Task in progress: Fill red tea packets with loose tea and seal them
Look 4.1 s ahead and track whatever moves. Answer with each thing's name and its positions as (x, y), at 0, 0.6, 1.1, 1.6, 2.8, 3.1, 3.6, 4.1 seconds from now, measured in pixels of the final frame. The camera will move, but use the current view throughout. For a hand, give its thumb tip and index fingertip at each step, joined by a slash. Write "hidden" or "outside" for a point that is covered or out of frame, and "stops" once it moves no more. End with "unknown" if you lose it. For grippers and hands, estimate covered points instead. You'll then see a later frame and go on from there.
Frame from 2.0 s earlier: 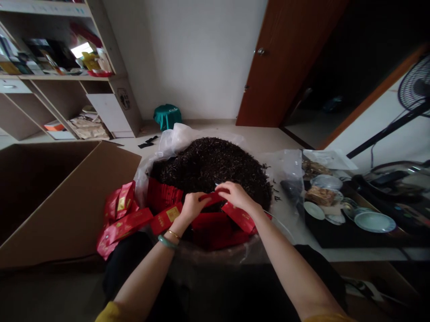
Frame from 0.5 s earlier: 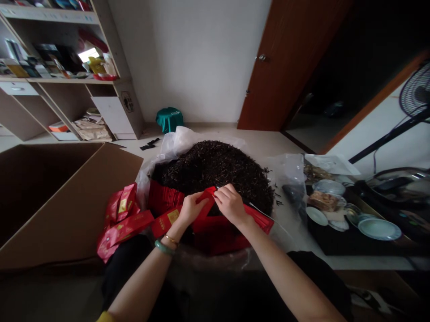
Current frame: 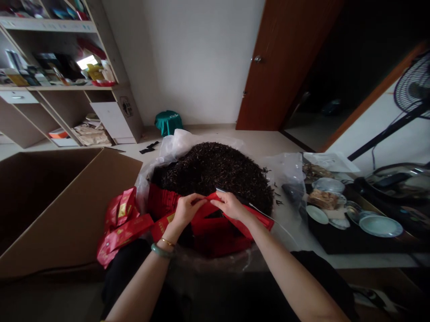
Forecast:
red tea packet: (209, 202) (209, 204) (209, 206) (208, 206) (200, 197) stops
left hand: (205, 199)/(206, 198) (210, 208)/(210, 191) (208, 211)/(210, 195) (205, 212)/(208, 199) (200, 202)/(199, 191) stops
right hand: (210, 200)/(211, 204) (210, 195)/(204, 199) (212, 194)/(200, 203) (212, 190)/(208, 211) (202, 220)/(202, 197) (201, 224)/(193, 204) (211, 223)/(202, 213) (213, 185)/(213, 180)

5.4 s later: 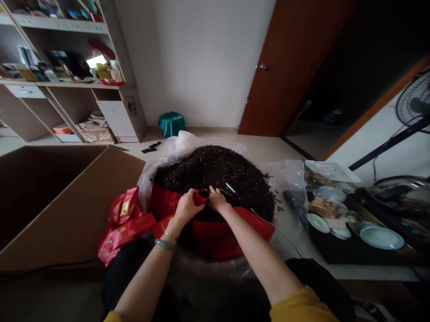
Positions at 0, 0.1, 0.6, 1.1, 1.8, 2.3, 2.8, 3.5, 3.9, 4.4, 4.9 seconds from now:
red tea packet: (200, 198) (199, 198) (199, 198) (199, 200) (200, 202) (204, 205) (208, 202) (213, 203) stops
left hand: (202, 204)/(198, 194) (202, 204)/(198, 194) (203, 204)/(198, 194) (202, 205)/(198, 194) (208, 208)/(202, 197) (209, 212)/(202, 198) (213, 214)/(210, 203) (212, 220)/(212, 206) (217, 216)/(210, 190) (214, 205)/(214, 194) (212, 203)/(208, 198)
right hand: (210, 202)/(203, 193) (210, 199)/(203, 194) (212, 192)/(209, 188) (203, 203)/(201, 203) (202, 198)/(199, 198) (209, 205)/(208, 198) (216, 198)/(215, 195) (220, 197)/(223, 200) (219, 193)/(224, 194) (223, 191)/(225, 185) (222, 191)/(224, 190)

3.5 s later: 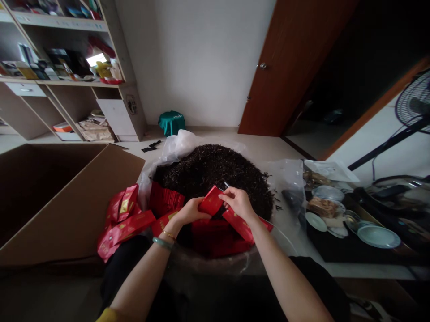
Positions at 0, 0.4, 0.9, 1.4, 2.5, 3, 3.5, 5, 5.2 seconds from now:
red tea packet: (212, 201) (212, 198) (215, 201) (212, 200) (205, 213) (205, 212) (204, 213) (206, 219) (206, 219)
black handheld heat sealer: (228, 187) (228, 187) (228, 187) (228, 187) (228, 187) (228, 187) (230, 186) (216, 199) (217, 199)
left hand: (211, 218)/(211, 204) (215, 213)/(208, 188) (212, 202)/(212, 193) (211, 201)/(206, 196) (207, 199)/(203, 201) (215, 208)/(212, 203) (215, 208)/(212, 203) (218, 214)/(215, 210) (219, 214)/(215, 210)
right hand: (218, 195)/(222, 198) (217, 191)/(222, 193) (221, 189)/(223, 183) (220, 189)/(222, 188) (213, 198)/(213, 198) (223, 193)/(222, 188) (232, 192)/(233, 184) (219, 205)/(214, 198) (218, 206)/(214, 199)

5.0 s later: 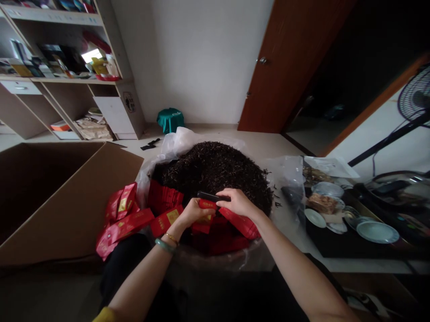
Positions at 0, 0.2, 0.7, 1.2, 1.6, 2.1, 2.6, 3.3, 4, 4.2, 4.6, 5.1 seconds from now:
red tea packet: (204, 216) (204, 217) (204, 215) (203, 212) (204, 214) (191, 194) (147, 185) stops
red tea packet: hidden hidden hidden hidden hidden hidden hidden (213, 199) (214, 196) (215, 194) (210, 203) (210, 211)
black handheld heat sealer: (212, 198) (213, 197) (214, 197) (217, 192) (220, 188) (231, 181) (223, 199) (233, 187) (236, 188) (237, 189) stops
left hand: (217, 211)/(214, 207) (217, 212)/(214, 207) (213, 203)/(211, 200) (211, 201)/(209, 199) (209, 196)/(208, 201) (179, 178)/(185, 182) (187, 181)/(200, 182) (208, 199)/(203, 198) (213, 202)/(212, 202) (211, 200)/(211, 200) (211, 201)/(209, 208) (214, 203)/(212, 209)
right hand: (217, 203)/(213, 196) (217, 203)/(213, 196) (218, 203)/(214, 196) (220, 199)/(217, 192) (211, 199)/(214, 182) (224, 188)/(227, 178) (231, 209)/(228, 201) (226, 197)/(230, 192) (221, 191)/(220, 178) (224, 189)/(221, 178) (216, 195)/(211, 184) (214, 197)/(213, 196)

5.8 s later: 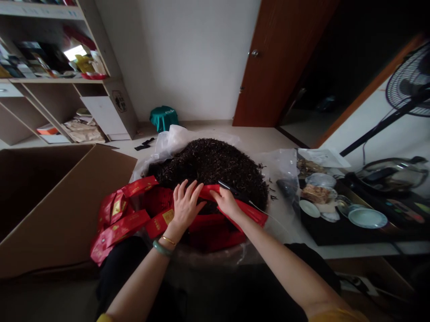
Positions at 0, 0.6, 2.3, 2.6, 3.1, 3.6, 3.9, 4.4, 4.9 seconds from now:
red tea packet: (208, 194) (207, 201) (198, 194) (194, 190) stops
left hand: (204, 200)/(202, 186) (207, 206)/(208, 192) (196, 199)/(196, 187) (194, 196)/(193, 184) (194, 196)/(192, 185) (196, 197)/(193, 184) (197, 197)/(193, 185) (199, 199)/(195, 186) (196, 196)/(193, 184)

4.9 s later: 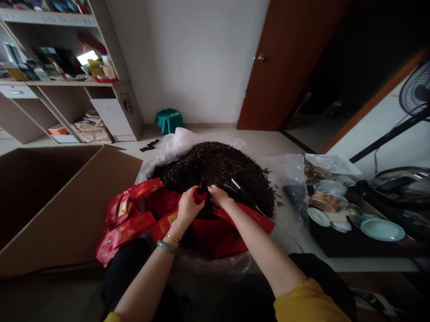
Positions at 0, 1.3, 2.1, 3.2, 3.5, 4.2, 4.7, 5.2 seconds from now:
red tea packet: (200, 195) (200, 198) (203, 201) (210, 206) (209, 206) (201, 209) (203, 211) (204, 218)
black handheld heat sealer: (239, 190) (239, 190) (239, 190) (239, 190) (239, 190) (236, 189) (219, 192) (214, 196)
left hand: (201, 200)/(198, 187) (203, 202)/(198, 187) (207, 206)/(205, 195) (208, 198)/(205, 198) (210, 200)/(208, 195) (207, 197)/(205, 197) (213, 204)/(210, 201) (216, 206)/(213, 204)
right hand: (212, 198)/(206, 193) (203, 192)/(199, 191) (208, 202)/(208, 202) (211, 196)/(211, 197) (208, 198)/(208, 198) (236, 195)/(239, 187) (221, 202)/(217, 188) (216, 201)/(212, 194)

